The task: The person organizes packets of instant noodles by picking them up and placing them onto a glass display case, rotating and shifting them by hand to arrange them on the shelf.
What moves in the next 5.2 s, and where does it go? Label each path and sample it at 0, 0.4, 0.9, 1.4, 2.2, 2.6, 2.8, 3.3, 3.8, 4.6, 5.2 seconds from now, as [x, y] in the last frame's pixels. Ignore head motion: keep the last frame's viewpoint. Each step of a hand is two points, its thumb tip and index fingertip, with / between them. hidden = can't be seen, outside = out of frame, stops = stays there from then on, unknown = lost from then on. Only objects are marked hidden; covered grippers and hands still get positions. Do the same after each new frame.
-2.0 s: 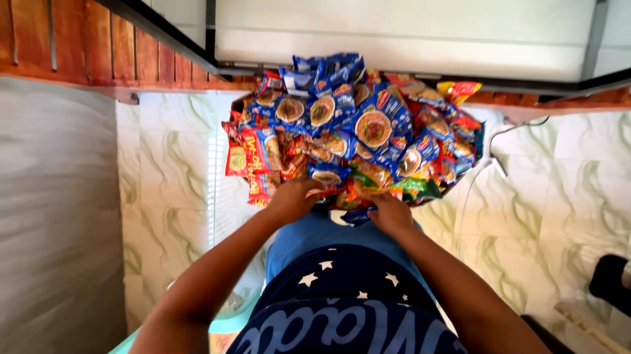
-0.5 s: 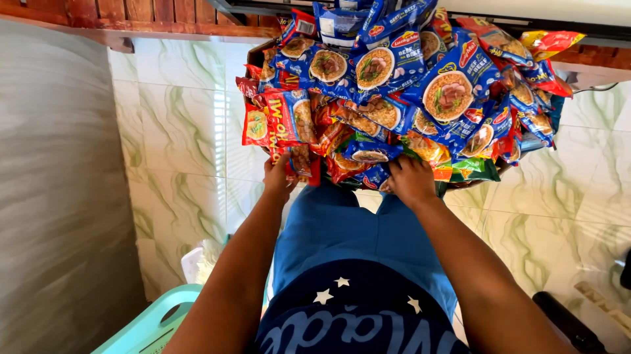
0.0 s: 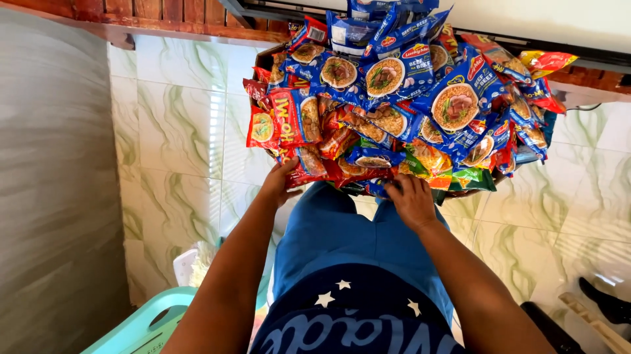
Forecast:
red Ho-Mi noodle packet: [304, 165] [301, 162] [319, 180] outside hidden hidden hidden hidden hidden hidden hidden
red Ho-Mi noodle packet: hidden hidden [357, 168] [476, 128] hidden hidden hidden hidden hidden hidden hidden
left hand: [295, 159]/[293, 161] [291, 161]/[292, 165] [315, 178]/[310, 166] [362, 139]/[351, 115] unknown
right hand: [394, 195]/[387, 184] [380, 194]/[371, 185] [369, 178]/[377, 162] [510, 85]/[487, 28] unknown

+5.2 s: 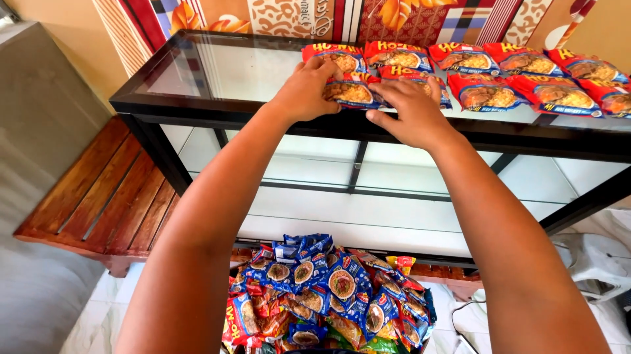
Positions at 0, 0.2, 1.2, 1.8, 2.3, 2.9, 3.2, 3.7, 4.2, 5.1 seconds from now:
red Ho-Mi noodle packet: [350, 92] [350, 96] hidden hidden hidden hidden hidden hidden [338, 72] [338, 72]
red Ho-Mi noodle packet: [243, 317] [243, 317] [241, 312] [255, 326] [259, 319] [286, 303] [289, 296] [305, 268] [343, 232] [304, 123]
red Ho-Mi noodle packet: hidden hidden [243, 282] [243, 282] [243, 282] [253, 281] [241, 284] [260, 302] [304, 240] [281, 50]
left hand: [336, 112]/[337, 78] [344, 107]/[337, 78] [243, 318]/[236, 311] [253, 335]/[227, 337] [243, 320]/[240, 320] [248, 293]/[241, 293] [227, 291]/[227, 288] [242, 286]/[249, 277] [272, 242]/[286, 235] [261, 36]/[262, 22]
right hand: [373, 113]/[372, 86] [368, 111]/[368, 87] [291, 297]/[288, 291] [277, 323]/[275, 318] [261, 318]/[269, 302] [283, 305]/[292, 295] [289, 300]/[297, 290] [317, 268]/[304, 265] [351, 237]/[336, 227] [330, 130]/[360, 119]

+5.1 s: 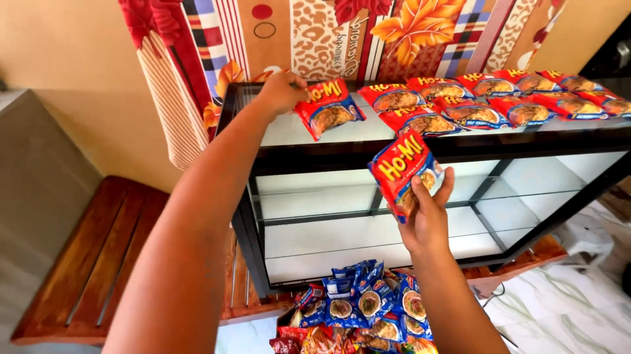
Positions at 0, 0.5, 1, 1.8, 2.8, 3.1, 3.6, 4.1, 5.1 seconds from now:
red Ho-Mi noodle packet: [406, 175] [385, 149] [364, 126] [362, 130] hidden hidden hidden hidden hidden
red Ho-Mi noodle packet: [328, 106] [338, 89] [324, 85] stops
red Ho-Mi noodle packet: hidden hidden hidden hidden hidden hidden [315, 340] [318, 324] [332, 315]
red Ho-Mi noodle packet: [303, 316] [303, 316] [303, 316] [303, 316] [303, 316] [303, 316] [303, 316] [303, 316] [295, 290]
left hand: [310, 95]/[305, 83] [324, 104]/[339, 85] [347, 127]/[340, 102] [342, 143]/[336, 128] [297, 334]/[295, 316] [299, 337]/[291, 324] [315, 338]/[307, 341] [292, 313]/[291, 320] [297, 304]/[298, 300]
right hand: [420, 177]/[440, 163] [391, 172]/[406, 133] [345, 134]/[368, 112] [366, 150]/[372, 127] [337, 336]/[332, 322] [335, 341]/[318, 332] [334, 340]/[323, 324] [324, 336]/[324, 318] [330, 325]/[335, 324]

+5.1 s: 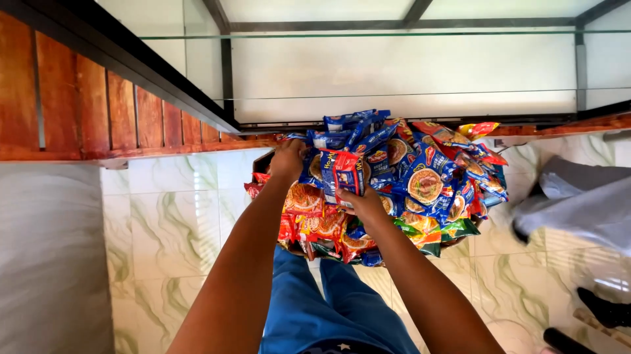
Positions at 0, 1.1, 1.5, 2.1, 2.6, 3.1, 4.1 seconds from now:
red Ho-Mi noodle packet: [342, 177] [374, 213] [460, 271] outside hidden hidden hidden
red Ho-Mi noodle packet: [296, 145] [293, 224] outside hidden hidden hidden hidden
left hand: [299, 152]/[301, 146] [236, 192]/[242, 188] unknown
right hand: [338, 191]/[344, 185] [392, 232]/[362, 212] [502, 307]/[412, 254] outside unknown

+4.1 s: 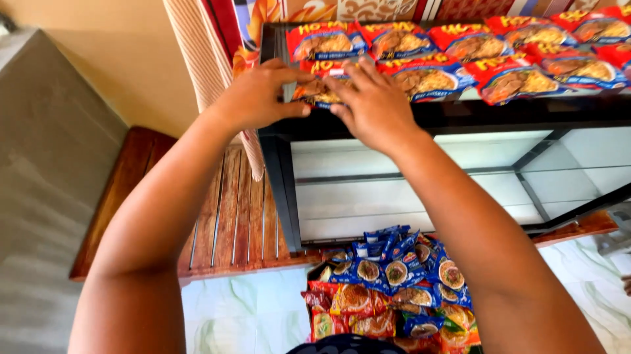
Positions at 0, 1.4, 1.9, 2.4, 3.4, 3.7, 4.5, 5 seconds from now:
red Ho-Mi noodle packet: [323, 84] hidden hidden hidden hidden hidden hidden [307, 77]
red Ho-Mi noodle packet: hidden [435, 248] [435, 248] [444, 253] [504, 303] [506, 313] [600, 295] [606, 272]
red Ho-Mi noodle packet: hidden hidden hidden hidden [498, 259] [479, 265] [532, 243] [536, 247]
left hand: [307, 112]/[311, 78] [330, 323]/[326, 326] [410, 281]/[408, 280] [435, 257]/[436, 252] [496, 266]/[495, 262] [468, 258]/[467, 257] [498, 221]/[503, 214] [498, 246]/[509, 255]
right hand: [332, 109]/[327, 76] [401, 305]/[398, 300] [472, 301]/[469, 296] [493, 326]/[492, 321] [510, 312]/[503, 313] [511, 319]/[506, 320] [586, 286]/[574, 267] [611, 266]/[585, 239]

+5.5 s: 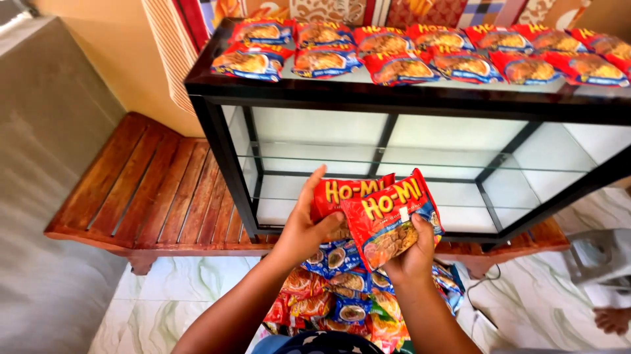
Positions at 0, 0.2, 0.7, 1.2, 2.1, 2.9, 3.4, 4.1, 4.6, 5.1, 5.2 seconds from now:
red Ho-Mi noodle packet: [392, 218] [387, 195] [372, 171] [343, 126] [269, 63] [259, 58] hidden hidden hidden hidden hidden
red Ho-Mi noodle packet: [347, 200] [316, 174] [271, 14] [282, 24] [243, 16] hidden hidden hidden hidden hidden hidden
red Ho-Mi noodle packet: hidden hidden hidden hidden hidden hidden hidden [416, 240] [411, 254] [439, 256] [441, 276]
left hand: [332, 207]/[321, 168] [298, 184]/[291, 141] [253, 6]/outside [263, 12]/outside [247, 85]/[241, 48] [244, 93]/[230, 40] [212, 96]/[197, 68] [400, 272]/[407, 265] [411, 267]/[418, 257] [433, 268]/[433, 266] [441, 279]/[440, 275]
right hand: [417, 214]/[399, 193] [411, 191]/[396, 173] [390, 167]/[385, 155] [376, 124]/[389, 103] [273, 71]/[292, 50] [280, 78]/[287, 44] [373, 141]/[377, 130] [433, 293]/[432, 290] [428, 310]/[424, 307] [447, 292]/[428, 289] [447, 293]/[430, 290]

